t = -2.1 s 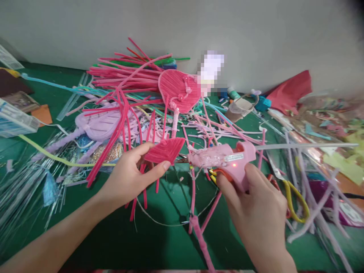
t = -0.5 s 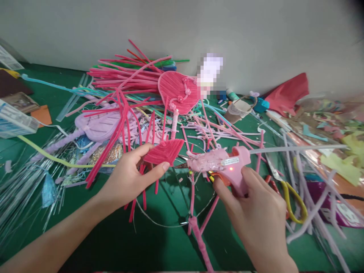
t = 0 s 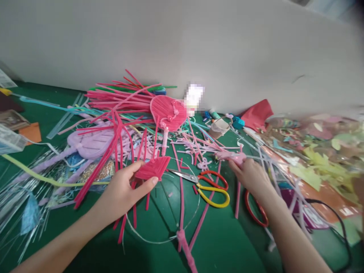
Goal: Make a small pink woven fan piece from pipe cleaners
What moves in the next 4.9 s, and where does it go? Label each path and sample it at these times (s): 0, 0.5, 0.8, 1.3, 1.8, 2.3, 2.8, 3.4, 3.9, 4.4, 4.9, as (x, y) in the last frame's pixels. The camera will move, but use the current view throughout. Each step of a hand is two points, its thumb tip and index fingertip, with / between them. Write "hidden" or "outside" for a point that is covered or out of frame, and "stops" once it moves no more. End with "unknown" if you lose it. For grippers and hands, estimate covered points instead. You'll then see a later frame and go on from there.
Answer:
pink woven fan piece on wire frame: (154, 169) (153, 169) (152, 171) (155, 170) (156, 172) (155, 172) (156, 173) (156, 172) (157, 174) (155, 176) (154, 177)
long hot-pink pipe cleaner: (155, 148) (154, 149) (192, 129) (214, 139) (217, 139) (215, 140) (216, 140) (215, 133) (211, 127) (190, 134) (191, 128)
left hand: (160, 175)/(155, 171) (156, 173)/(157, 171) (155, 175)/(156, 174) (155, 176)/(155, 177) (160, 180)/(156, 173) (160, 180)/(159, 173) (163, 181)/(153, 167) (159, 175)/(152, 165) (166, 182)/(165, 178) (167, 184)/(165, 179) (167, 184)/(166, 182)
right hand: (232, 160)/(239, 167) (159, 137)/(155, 137) (178, 93)/(173, 97) (205, 143)/(202, 145) (191, 152)/(192, 155) (189, 152)/(191, 156) (186, 155)/(187, 157) (184, 154)/(187, 155) (179, 152)/(182, 152) (167, 165)/(175, 153) (165, 170)/(173, 155)

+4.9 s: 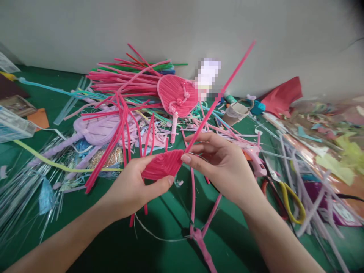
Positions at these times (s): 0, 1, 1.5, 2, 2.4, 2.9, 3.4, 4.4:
pink woven fan piece on wire frame: (164, 165) (166, 166) (166, 168) (171, 164) (172, 165) (171, 165) (169, 162) (167, 161)
long hot-pink pipe cleaner: (215, 104) (207, 114) (206, 115) (197, 138) (200, 137) (197, 138) (197, 136) (207, 121)
left hand: (179, 174)/(177, 171) (172, 171)/(166, 172) (142, 143)/(132, 166) (172, 176)/(170, 162) (175, 174)/(171, 159) (175, 174)/(170, 176) (178, 176)/(173, 162) (178, 172)/(175, 166)
right hand: (177, 158)/(185, 142) (178, 165)/(186, 147) (181, 168)/(188, 149) (197, 166)/(200, 165) (186, 172)/(186, 174) (191, 183)/(183, 181) (207, 170)/(206, 157) (201, 154)/(195, 150)

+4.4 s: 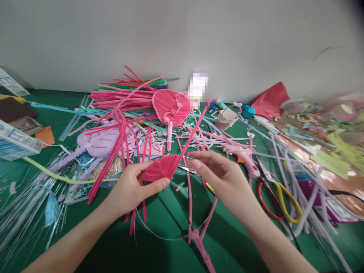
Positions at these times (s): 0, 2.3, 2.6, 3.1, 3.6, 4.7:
pink woven fan piece on wire frame: (162, 168) hidden (102, 120) (186, 211) (184, 190) (181, 222)
long hot-pink pipe cleaner: (195, 130) hidden outside (252, 197) (245, 181) (211, 207)
right hand: (189, 161)/(187, 157) (224, 152)/(211, 149) (216, 160)/(205, 155) unknown

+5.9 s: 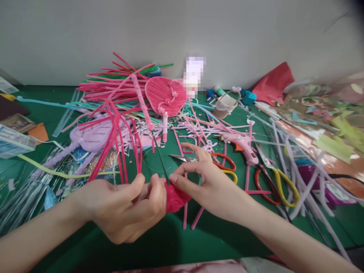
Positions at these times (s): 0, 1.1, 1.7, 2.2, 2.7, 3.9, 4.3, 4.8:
pink woven fan piece on wire frame: (174, 197) (174, 200) (171, 177) (168, 176) (164, 174) (155, 163) stops
pink hot glue gun: (241, 143) (241, 143) (241, 143) (241, 143) (241, 143) (278, 148) (227, 164) (222, 164)
long hot-pink pipe cleaner: (250, 193) (209, 196) (208, 191) (208, 190) (212, 189) (210, 171) (184, 164) (183, 164)
left hand: (151, 194)/(158, 192) (156, 202)/(157, 194) (129, 151)/(136, 152) (138, 148)/(166, 158) (168, 158)/(162, 164) (155, 150)/(152, 153) (155, 152)/(153, 156) (156, 152)/(154, 157)
right hand: (169, 176)/(174, 188) (175, 201)/(173, 187) (178, 177)/(178, 171) (175, 176)/(175, 168) (180, 162)/(175, 164) (248, 155)/(273, 168) (220, 172)/(239, 194) (217, 170)/(230, 189)

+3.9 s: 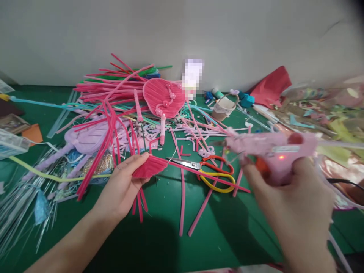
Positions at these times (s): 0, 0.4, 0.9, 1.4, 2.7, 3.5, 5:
pink woven fan piece on wire frame: (151, 167) (150, 168) (151, 169) (152, 170) (153, 171) (153, 171) (147, 175)
pink hot glue gun: (276, 153) (224, 168) (219, 168) (219, 169) (220, 169) (219, 170) (231, 143)
long hot-pink pipe cleaner: (208, 175) (181, 168) (180, 168) (179, 168) (179, 169) (180, 168) (208, 225)
left hand: (151, 153)/(149, 156) (152, 155)/(149, 159) (152, 155)/(150, 161) (153, 156)/(150, 162) (155, 158)/(151, 163) (155, 160)/(152, 165) (151, 160)/(143, 165)
right hand: (246, 160)/(272, 174) (218, 177)/(236, 200) (215, 174)/(227, 195) (215, 176)/(226, 194) (216, 176)/(234, 200) (215, 175)/(235, 199) (196, 197)/(184, 188)

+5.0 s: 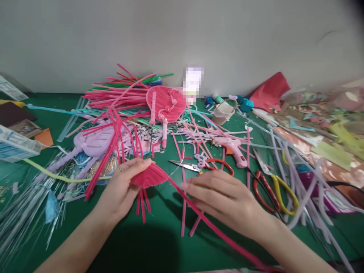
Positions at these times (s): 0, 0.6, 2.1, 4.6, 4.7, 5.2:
pink woven fan piece on wire frame: (151, 176) (150, 176) (159, 194) (151, 180) (151, 180) (149, 175)
long hot-pink pipe cleaner: (208, 222) (217, 224) (166, 114) (87, 135) (85, 147) (80, 149)
left hand: (155, 161)/(147, 167) (154, 161)/(147, 166) (167, 177)/(160, 187) (154, 161)/(151, 165) (155, 163)/(150, 166) (154, 160)/(146, 163)
right hand: (197, 196)/(186, 188) (205, 207)/(185, 201) (170, 177)/(176, 182) (180, 183)/(173, 184) (180, 183)/(173, 185) (173, 182)/(172, 185)

